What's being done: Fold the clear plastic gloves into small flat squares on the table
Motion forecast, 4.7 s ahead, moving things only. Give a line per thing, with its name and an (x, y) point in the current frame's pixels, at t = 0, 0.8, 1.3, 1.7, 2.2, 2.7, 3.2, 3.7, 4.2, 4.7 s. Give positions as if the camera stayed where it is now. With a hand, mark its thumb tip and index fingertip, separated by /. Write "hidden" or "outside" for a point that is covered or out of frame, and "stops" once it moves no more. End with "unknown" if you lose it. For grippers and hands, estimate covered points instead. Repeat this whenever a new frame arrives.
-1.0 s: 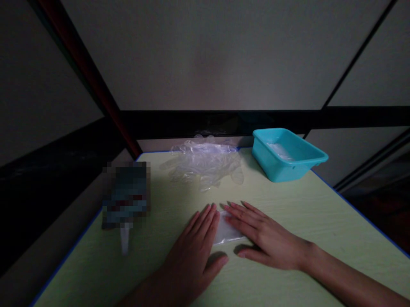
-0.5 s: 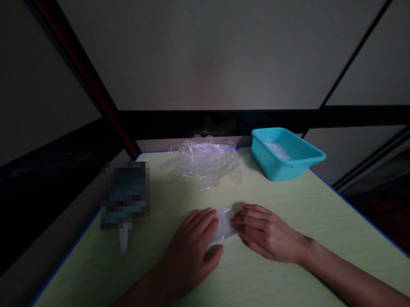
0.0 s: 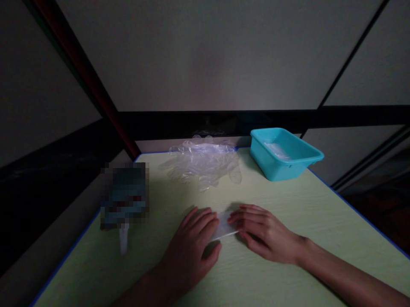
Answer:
clear plastic glove: (223, 224) (234, 240) (233, 244) (233, 244) (232, 241) (234, 236) (240, 220) (224, 220) (228, 224) (229, 229)
left hand: (216, 241)/(223, 225) (208, 227)/(211, 225) (217, 228)/(219, 239) (214, 226)/(215, 238) (216, 222)/(211, 239) (227, 244)/(228, 243) (229, 235)/(238, 231) (219, 216)/(225, 214) (219, 224)/(218, 222) (222, 229)/(220, 228)
right hand: (241, 235)/(232, 235) (240, 227)/(246, 226) (238, 233)/(246, 230) (238, 232)/(245, 229) (238, 231)/(245, 229) (240, 230)/(245, 228) (252, 228)/(246, 228) (254, 215)/(244, 206) (243, 219)/(244, 203) (243, 221)/(242, 206)

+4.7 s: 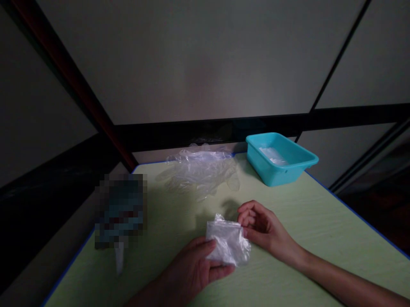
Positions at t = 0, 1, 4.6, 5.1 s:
clear plastic glove: (227, 241) (230, 250) (275, 161) (276, 160)
left hand: (221, 242)/(219, 240) (224, 246)/(225, 244) (244, 180)/(246, 180) (244, 180)/(246, 180)
right hand: (241, 233)/(240, 216) (242, 253)/(226, 242) (257, 159)/(255, 157) (256, 156)/(254, 154)

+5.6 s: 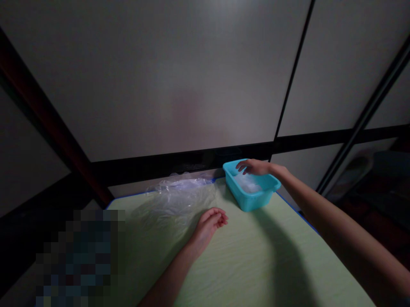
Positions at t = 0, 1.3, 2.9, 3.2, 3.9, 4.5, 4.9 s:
clear plastic glove: hidden (176, 206) (194, 280) (206, 277) (196, 280) (189, 290) (191, 299)
right hand: (237, 174)/(235, 172) (175, 214)/(175, 206) (199, 216)/(208, 217) unknown

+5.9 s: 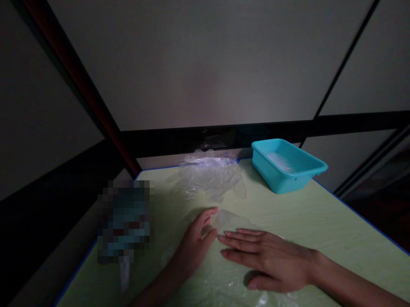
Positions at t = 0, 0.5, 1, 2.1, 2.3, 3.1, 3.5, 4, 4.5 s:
clear plastic glove: (229, 263) (236, 271) (238, 275) (242, 268) (243, 267) (253, 269) (258, 268) (252, 267) (246, 265)
left hand: (216, 230)/(219, 213) (221, 239)/(224, 219) (224, 251)/(229, 225) (206, 220)/(207, 220) (201, 219)/(205, 210) (226, 253)/(238, 262) (241, 278)/(260, 279) (231, 255)/(246, 255) (226, 245)/(226, 220)
right hand: (253, 297)/(223, 255) (264, 300)/(231, 280) (262, 297)/(235, 294) (259, 266)/(247, 268) (256, 265)/(245, 268) (248, 241)/(235, 232) (240, 242)/(228, 218) (247, 242)/(232, 231) (240, 250)/(225, 225)

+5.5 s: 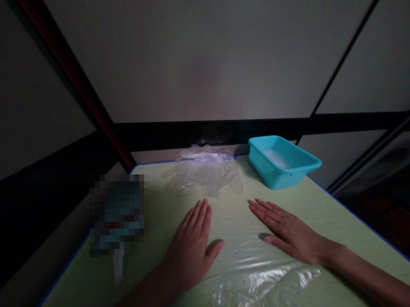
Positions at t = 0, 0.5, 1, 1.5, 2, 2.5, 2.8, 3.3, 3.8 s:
clear plastic glove: (241, 258) (233, 255) (233, 250) (239, 253) (239, 250) (243, 252) (241, 250) (240, 253) (244, 255)
left hand: (219, 242)/(213, 209) (218, 241)/(212, 209) (216, 244)/(214, 211) (220, 243)/(211, 209) (215, 231)/(206, 203) (230, 275)/(229, 224) (235, 284)/(231, 228) (238, 288)/(230, 231) (231, 287)/(230, 231)
right hand: (263, 241)/(250, 208) (222, 244)/(212, 203) (200, 262)/(193, 215) (245, 240)/(235, 206) (247, 239)/(237, 205) (250, 234)/(242, 200) (243, 254)/(231, 209) (247, 257)/(233, 214) (257, 234)/(246, 201)

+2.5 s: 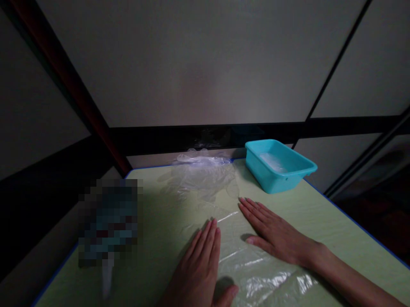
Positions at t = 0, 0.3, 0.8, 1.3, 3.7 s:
clear plastic glove: (238, 260) (236, 259) (236, 262) (240, 263) (224, 253)
left hand: (225, 285)/(225, 231) (230, 295)/(227, 235) (234, 300)/(226, 238) (227, 298)/(225, 238) unknown
right hand: (246, 241)/(238, 206) (238, 263)/(227, 215) (243, 266)/(229, 220) (253, 241)/(242, 206) (238, 268)/(224, 229)

